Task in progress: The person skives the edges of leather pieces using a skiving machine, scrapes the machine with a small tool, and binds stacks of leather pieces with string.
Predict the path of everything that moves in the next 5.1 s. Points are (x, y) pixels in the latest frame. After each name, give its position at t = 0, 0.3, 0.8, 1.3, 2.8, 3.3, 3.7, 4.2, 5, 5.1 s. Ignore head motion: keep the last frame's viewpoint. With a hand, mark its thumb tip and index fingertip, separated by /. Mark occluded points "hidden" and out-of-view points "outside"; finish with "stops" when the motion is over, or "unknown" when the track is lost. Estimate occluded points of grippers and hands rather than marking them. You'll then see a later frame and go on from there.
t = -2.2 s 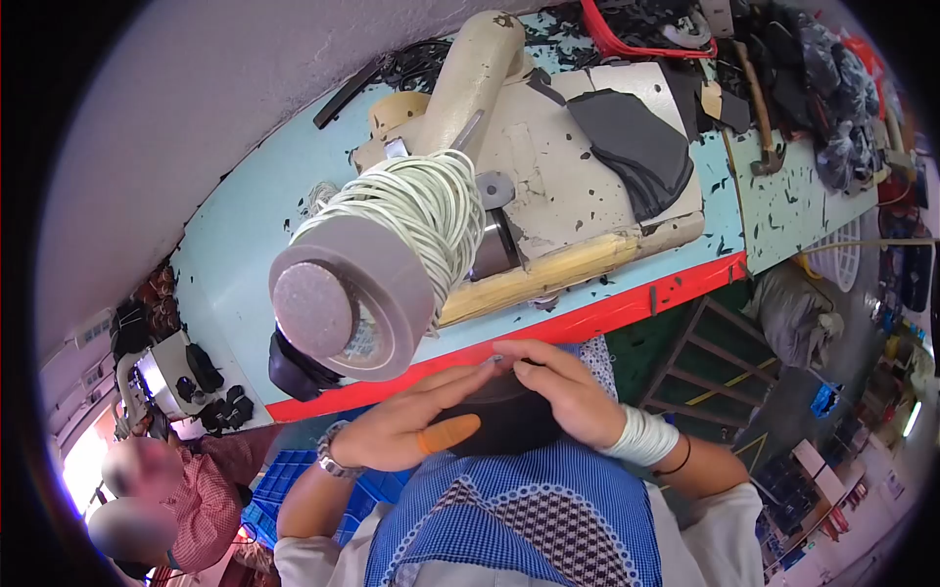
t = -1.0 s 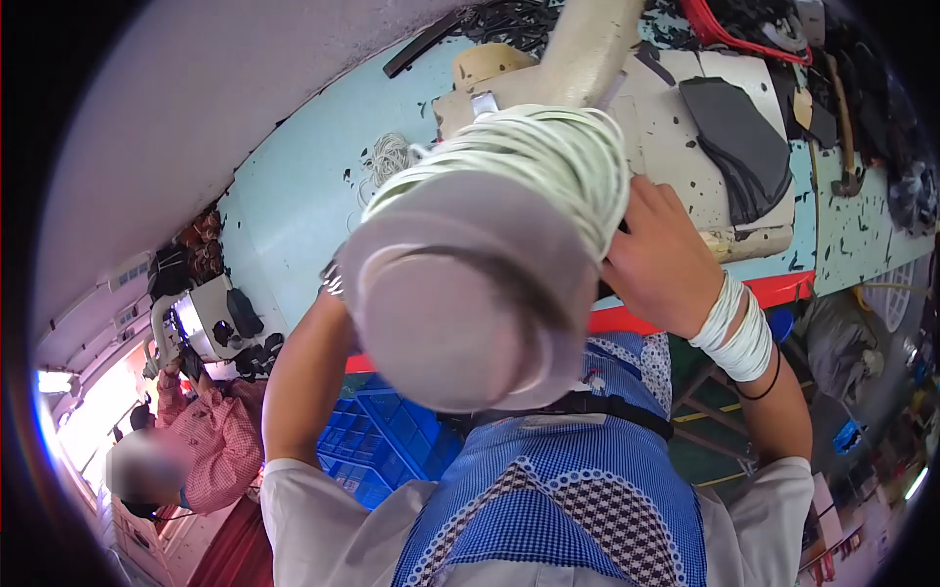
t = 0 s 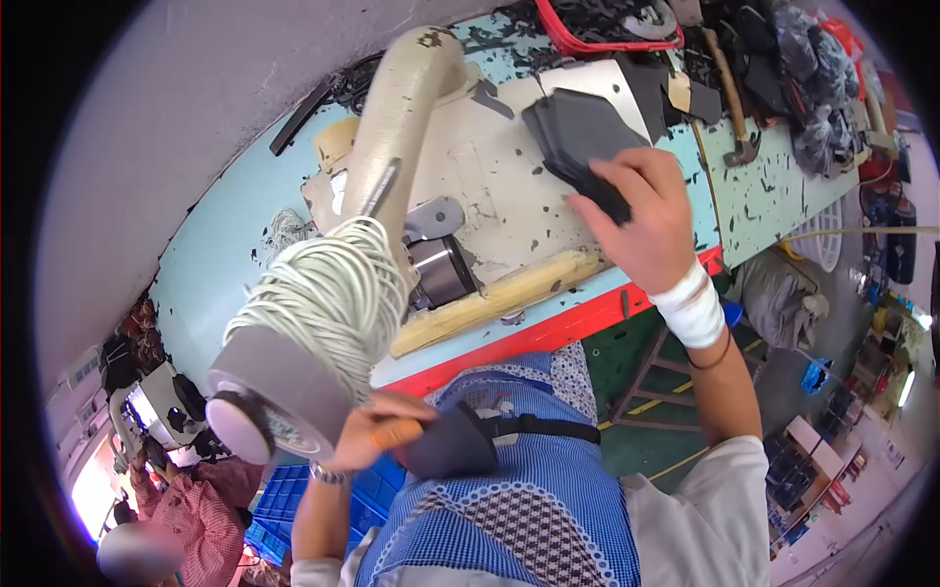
stack of dark grey leather pieces: (448, 443) (455, 451) (389, 369) (401, 379) (366, 401) (441, 458) (339, 390) (433, 334) hidden hidden
fanned pile of dark grey leather pieces: (585, 135) (591, 130) (592, 153) stops
left hand: (420, 430)/(427, 417) (431, 440)/(444, 417) (357, 332)/(349, 318) (358, 367)/(350, 357) (366, 328)/(368, 281) (445, 409)/(442, 409) (350, 351)/(360, 306) (357, 349)/(360, 315) (357, 356)/(362, 337) (360, 371)/(365, 356)
right hand: (594, 198)/(600, 152) (593, 187)/(640, 143) (488, 318)/(481, 292) (607, 222)/(613, 201) (496, 336)/(505, 333) (488, 374)/(480, 344) (559, 292)/(526, 264) (463, 317)/(466, 300) (482, 322)/(462, 302) (558, 281)/(550, 244)

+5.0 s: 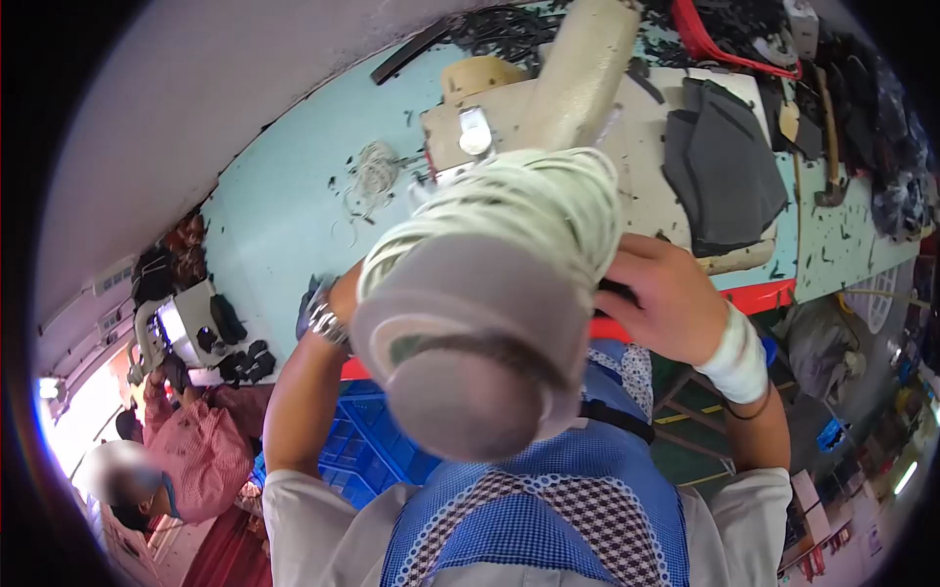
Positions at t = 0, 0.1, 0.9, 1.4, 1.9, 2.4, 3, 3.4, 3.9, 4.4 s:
fanned pile of dark grey leather pieces: (723, 164) (723, 164) (724, 130) (741, 147) stops
single dark leather piece: hidden hidden hidden hidden hidden hidden hidden hidden (659, 320) (626, 305)
left hand: (443, 309)/(450, 289) (441, 325)/(448, 310) (479, 341)/(479, 326) (436, 269)/(443, 249) (449, 303)/(451, 282) (454, 313)/(451, 297) (452, 325)/(446, 313) (455, 319)/(445, 314) (506, 332)/(492, 317) (530, 343)/(514, 314)
right hand: (601, 300)/(588, 274) (697, 277)/(702, 239) (714, 173)/(764, 94) (618, 290)/(622, 257) (610, 305)/(600, 288) (586, 326)/(594, 263) (602, 307)/(605, 297) (625, 304)/(626, 294) (739, 204)/(753, 186) (643, 318)/(663, 314)

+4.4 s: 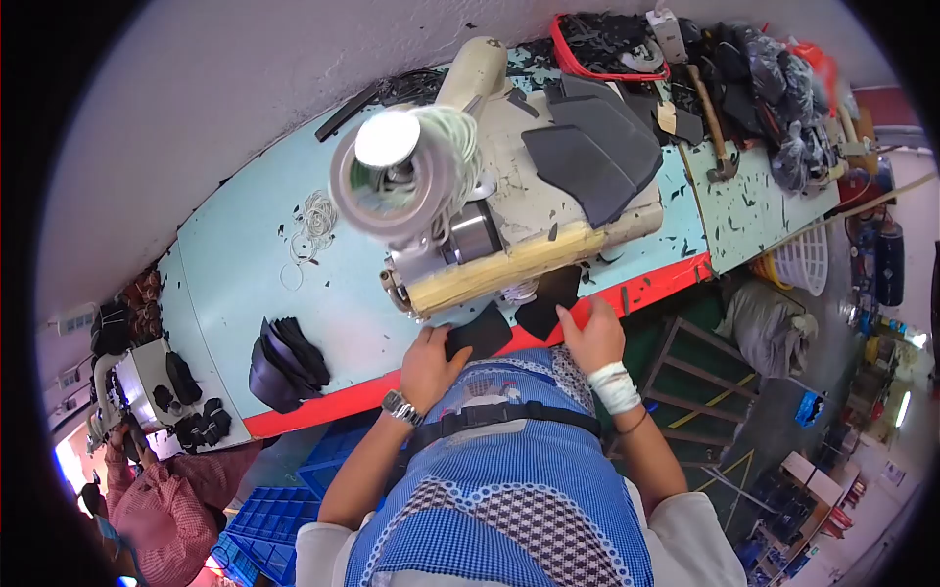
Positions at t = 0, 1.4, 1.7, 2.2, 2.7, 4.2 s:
fanned pile of dark grey leather pieces: (599, 147) (598, 136) (635, 111) (710, 275) (666, 204) (662, 221)
left hand: (467, 352)/(448, 328) (578, 177)/(549, 166) (614, 123)/(583, 102) (725, 273)/(667, 255) (607, 320)/(587, 311) (487, 411)/(478, 417)
right hand: (566, 308)/(584, 302) (617, 135)/(636, 98) (647, 111)/(628, 102) (737, 297)/(699, 252) (665, 186)/(692, 170) (609, 130)/(609, 117)

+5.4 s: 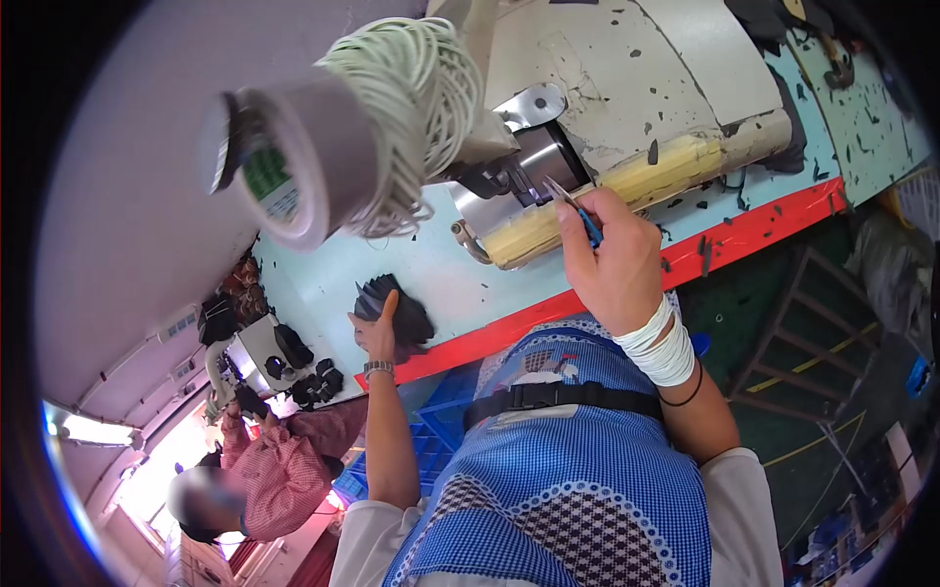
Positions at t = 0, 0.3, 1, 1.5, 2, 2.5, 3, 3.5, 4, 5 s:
stack of black leather pieces: (395, 314) (406, 313) (417, 309) (416, 308) (416, 309) (416, 309) (417, 308) (417, 308) (413, 308) (437, 324)
small blue-handled scraping tool: (577, 214) (565, 216) (558, 214) (555, 214) (550, 222) (552, 218) (554, 221) (552, 214) (815, 82) hidden
left hand: (394, 296)/(345, 316) (406, 299)/(356, 307) (418, 297)/(366, 305) (417, 296)/(364, 305) unknown
right hand: (566, 209)/(579, 215) (553, 205)/(564, 211) (549, 211)/(564, 218) (545, 211)/(562, 218) (541, 216)/(555, 221) (541, 214)/(557, 219) (540, 209)/(557, 214) (538, 209)/(555, 214) (808, 79)/(804, 75) (624, 229)/(622, 225)

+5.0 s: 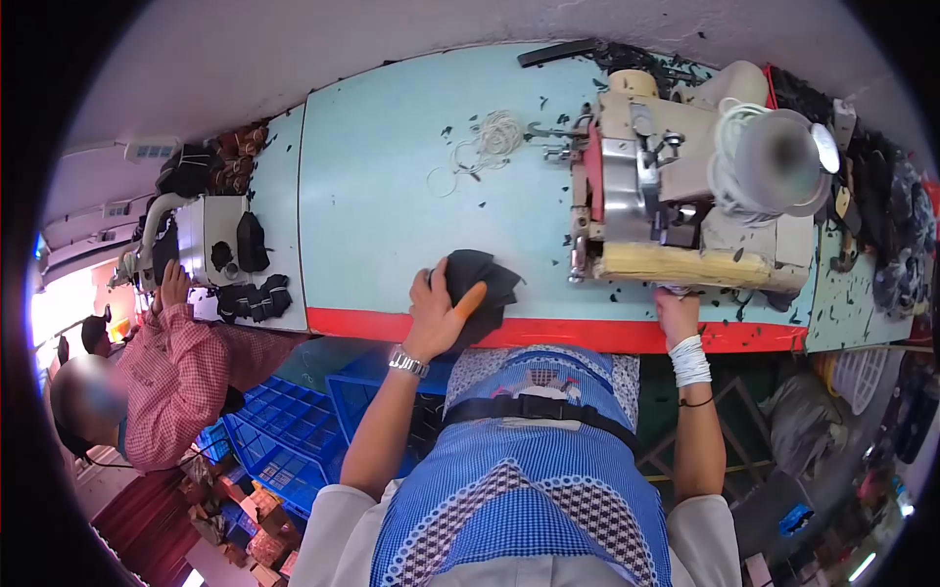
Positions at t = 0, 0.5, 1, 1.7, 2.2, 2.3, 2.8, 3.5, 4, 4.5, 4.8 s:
stack of black leather pieces: (477, 293) (528, 315) (492, 302) (605, 353) (628, 340) (631, 333) (623, 301) (639, 297) (641, 288) (650, 286) (657, 285)
left hand: (480, 306)/(429, 259) (519, 340)/(513, 314) (429, 316)/(470, 252) (589, 385)/(632, 264) (632, 365)/(666, 305) (640, 352)/(660, 315) (634, 252)/(631, 255) (624, 251)/(622, 229) (590, 239)/(571, 249) (616, 234)/(601, 238) (617, 233)/(597, 241)
right hand: (657, 294)/(656, 290) (661, 296)/(673, 315) (476, 347)/(478, 289) (626, 397)/(573, 348) (656, 345)/(591, 323) (667, 353)/(601, 324) (656, 321)/(635, 326) (673, 315)/(661, 309) (675, 322)/(668, 310) (682, 321)/(675, 306) (685, 317)/(680, 301)

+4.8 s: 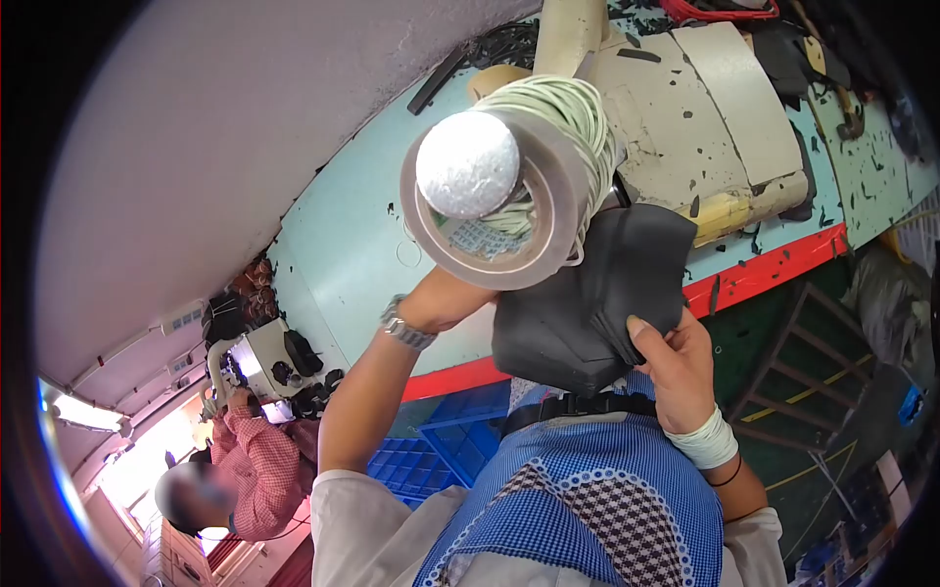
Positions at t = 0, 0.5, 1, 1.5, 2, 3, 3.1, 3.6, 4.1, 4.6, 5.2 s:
stack of black leather pieces: (592, 298) (595, 298) (604, 293) (613, 294) (611, 294) (634, 284) (644, 283) (652, 376) (568, 414) (576, 344) (598, 323)
left hand: (531, 262)/(517, 278) (541, 272)/(521, 281) (539, 273)/(529, 275) (536, 273)/(536, 248) (539, 277)/(533, 251) (549, 257)/(553, 278) (552, 246)/(558, 266) (648, 428)/(668, 332) (510, 417)/(590, 295) (537, 361)/(554, 272) (544, 267)/(557, 256)
right hand: (632, 323)/(627, 303) (632, 323)/(639, 291) (633, 324)/(640, 288) (640, 324)/(657, 285) (638, 327)/(660, 281) (639, 330)/(662, 278) (646, 333)/(668, 282) (698, 377)/(741, 324) (608, 437)/(561, 370) (634, 357)/(593, 325) (644, 285)/(633, 285)

